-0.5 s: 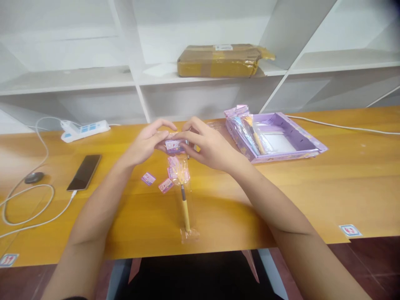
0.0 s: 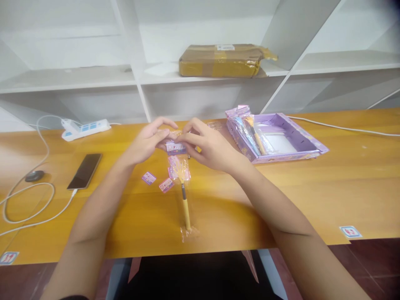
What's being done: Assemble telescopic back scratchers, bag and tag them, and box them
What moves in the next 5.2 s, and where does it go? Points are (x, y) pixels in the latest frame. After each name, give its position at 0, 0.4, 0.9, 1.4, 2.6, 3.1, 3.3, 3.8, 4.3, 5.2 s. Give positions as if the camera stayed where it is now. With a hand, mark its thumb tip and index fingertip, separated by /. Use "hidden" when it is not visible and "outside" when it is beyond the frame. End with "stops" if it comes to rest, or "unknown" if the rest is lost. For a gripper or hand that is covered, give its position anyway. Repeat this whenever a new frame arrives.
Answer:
bagged yellow back scratcher with tag: (184, 191) (184, 192) (184, 193) (186, 187) (181, 180) stops
left hand: (173, 130)/(175, 129) (173, 130)/(176, 129) (175, 132)/(178, 131) (183, 154)/(183, 137) (180, 147)/(178, 145) (180, 146)/(179, 143) (179, 146)/(178, 142) (180, 142)/(176, 142) (181, 143)/(178, 144) (173, 148)/(175, 145)
right hand: (187, 142)/(176, 144) (184, 144)/(177, 147) (181, 139)/(180, 128) (186, 131)/(182, 129) (186, 141)/(181, 142) (186, 137)/(181, 138) (187, 138)/(180, 140) (186, 139)/(184, 140) (180, 142)/(179, 134) (189, 159)/(182, 153)

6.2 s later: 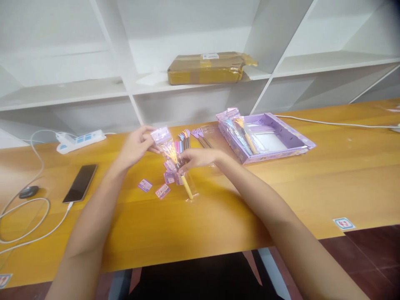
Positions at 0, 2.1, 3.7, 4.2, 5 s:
bagged yellow back scratcher with tag: (179, 168) (240, 131) (240, 138) stops
purple handle sleeve: hidden (166, 150) (158, 139) (160, 139) (162, 138)
telescopic metal rod with purple claw: (202, 142) (202, 142) hidden (202, 112) (202, 112)
left hand: (157, 143)/(159, 133) (161, 151)/(167, 147) (156, 142)/(156, 143) (160, 142)/(164, 141) (160, 140)/(165, 140)
right hand: (178, 175)/(180, 172) (219, 134)/(219, 137) unknown

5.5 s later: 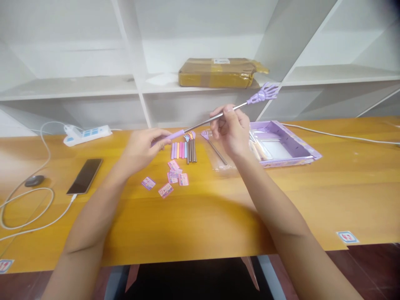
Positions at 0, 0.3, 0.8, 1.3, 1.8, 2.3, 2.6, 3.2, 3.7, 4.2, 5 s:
purple handle sleeve: (170, 137) (172, 138) (172, 139) (162, 132) (155, 128) (155, 131) (154, 131) (156, 133) (159, 134) (160, 136) (161, 137)
telescopic metal rod with purple claw: (227, 111) (228, 112) (229, 112) (216, 114) (207, 115) (204, 117) (202, 118) (202, 121) (200, 123) (199, 125) (197, 127)
left hand: (169, 140)/(173, 140) (172, 142)/(175, 141) (173, 143)/(175, 142) (161, 135)/(164, 135) (154, 131)/(157, 131) (155, 134)/(158, 133) (153, 133)/(157, 133) (156, 135)/(161, 134) (158, 137)/(164, 134) (159, 138)/(164, 136) (161, 139)/(165, 134)
right hand: (234, 100)/(211, 116) (237, 98)/(209, 118) (234, 100)/(207, 118) (250, 85)/(228, 100) (244, 91)/(233, 104) (239, 98)/(226, 105) (236, 99)/(224, 107) (233, 101)/(222, 111) (229, 104)/(218, 113) (225, 107)/(214, 116) (219, 110)/(212, 121)

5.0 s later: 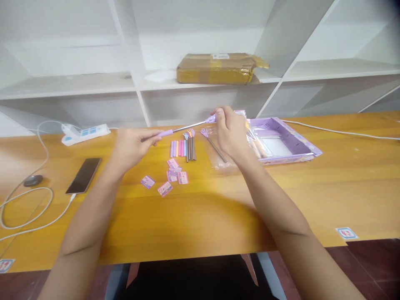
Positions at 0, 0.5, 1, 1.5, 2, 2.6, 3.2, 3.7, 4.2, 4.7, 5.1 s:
purple handle sleeve: (159, 136) (161, 137) (166, 136) (154, 133) (149, 130) (154, 132) (144, 135) (149, 137) (143, 136) (77, 122) (87, 123)
telescopic metal rod with purple claw: (196, 125) (196, 126) (198, 126) (193, 125) (190, 125) (189, 129) (180, 133) (184, 132) (184, 127) (193, 105) (198, 107)
left hand: (159, 137)/(163, 132) (163, 138)/(167, 133) (164, 137)/(171, 132) (157, 135)/(164, 129) (149, 133)/(154, 132) (153, 134)/(157, 135) (146, 137)/(152, 135) (152, 139)/(156, 143) (142, 137)/(142, 141) (87, 124)/(77, 133) (94, 128)/(85, 134)
right hand: (218, 107)/(211, 119) (215, 109)/(215, 126) (216, 109)/(217, 126) (212, 120)/(201, 120) (209, 126)/(201, 129) (205, 130)/(200, 134) (198, 135)/(193, 136) (196, 129)/(197, 132) (205, 118)/(211, 127) (276, 84)/(283, 92) (279, 94)/(287, 99)

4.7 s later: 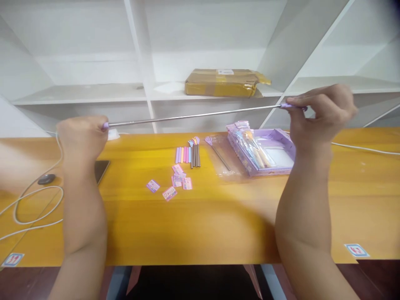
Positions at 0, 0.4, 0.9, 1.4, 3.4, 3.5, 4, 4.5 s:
purple handle sleeve: (97, 127) (105, 128) (106, 127) (106, 127) (100, 129) (104, 130) (139, 137) (156, 149)
telescopic metal rod with purple claw: (201, 115) (206, 117) (207, 115) (210, 115) (216, 116) (214, 116) (193, 130) (184, 146)
left hand: (105, 129)/(96, 137) (111, 132)/(103, 138) (110, 131)/(103, 137) (114, 131)/(105, 137) (104, 129)/(107, 137) (107, 129)/(107, 136) (141, 138)/(141, 144) (152, 153)/(155, 159)
right hand: (279, 99)/(286, 106) (282, 108)/(290, 113) (283, 105)/(294, 111) (292, 98)/(301, 107) (312, 106)/(311, 102) (305, 105)/(302, 105) (229, 126)/(223, 130) (202, 142)/(189, 145)

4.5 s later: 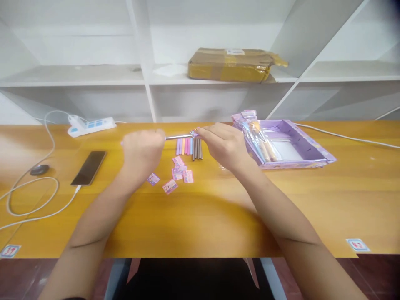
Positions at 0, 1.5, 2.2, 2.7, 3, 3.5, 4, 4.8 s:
purple handle sleeve: (154, 139) (94, 113) (80, 111) (87, 114) (88, 114) (139, 131) (164, 149) (163, 145)
telescopic metal rod with purple claw: (186, 136) (206, 105) (215, 101) (220, 104) (220, 105) (217, 117) (196, 142) (195, 141)
left hand: (150, 144)/(154, 150) (101, 114)/(100, 123) (81, 114)/(82, 120) (92, 114)/(95, 123) (91, 114)/(97, 121) (139, 130)/(140, 138) (163, 151)/(166, 156) (158, 148)/(161, 156)
right hand: (206, 133)/(191, 135) (286, 93)/(279, 101) (328, 105)/(313, 92) (306, 106)/(328, 102) (318, 98)/(330, 104) (273, 107)/(272, 109) (224, 131)/(213, 139) (215, 135)/(212, 140)

